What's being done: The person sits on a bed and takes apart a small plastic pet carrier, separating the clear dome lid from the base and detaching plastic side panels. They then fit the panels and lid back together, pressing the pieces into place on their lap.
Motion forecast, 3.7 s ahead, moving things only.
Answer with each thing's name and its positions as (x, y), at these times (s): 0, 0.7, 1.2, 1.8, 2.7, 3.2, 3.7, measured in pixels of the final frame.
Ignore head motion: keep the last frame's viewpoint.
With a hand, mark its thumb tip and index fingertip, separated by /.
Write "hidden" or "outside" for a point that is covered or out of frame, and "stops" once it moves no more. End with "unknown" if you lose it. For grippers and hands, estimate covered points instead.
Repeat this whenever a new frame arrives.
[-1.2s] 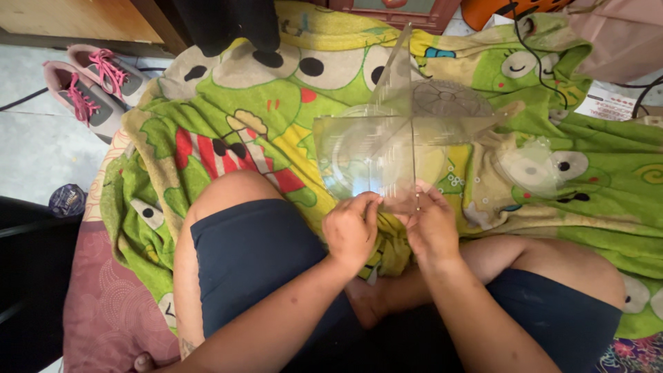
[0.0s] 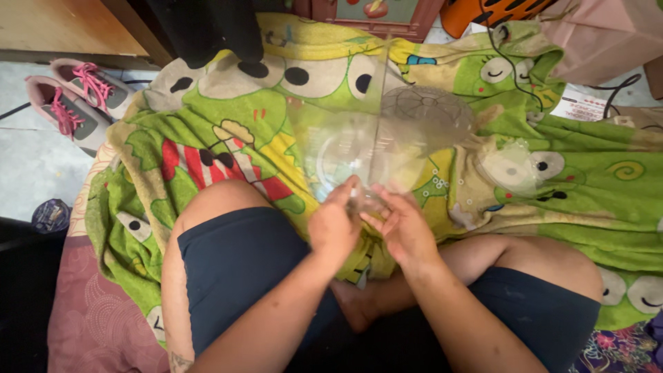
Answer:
clear crossed plastic panel assembly: (373, 140) (360, 131) (367, 126) (354, 124) (352, 123) (348, 113) (339, 111)
small clear plastic bag: (509, 164) (506, 163) (502, 158) (493, 158) (491, 158) (492, 148) (496, 145)
left hand: (354, 212)/(354, 179) (310, 178)/(315, 161) (326, 185)/(296, 162) (327, 165)/(325, 153) (313, 152)/(284, 132) (410, 183)/(351, 133) (338, 161)/(333, 109)
right hand: (391, 198)/(390, 190) (500, 169)/(480, 177) (498, 163)/(492, 157) (499, 164)/(502, 161) (487, 171)/(496, 177) (497, 153)/(503, 149) (527, 148)/(531, 151)

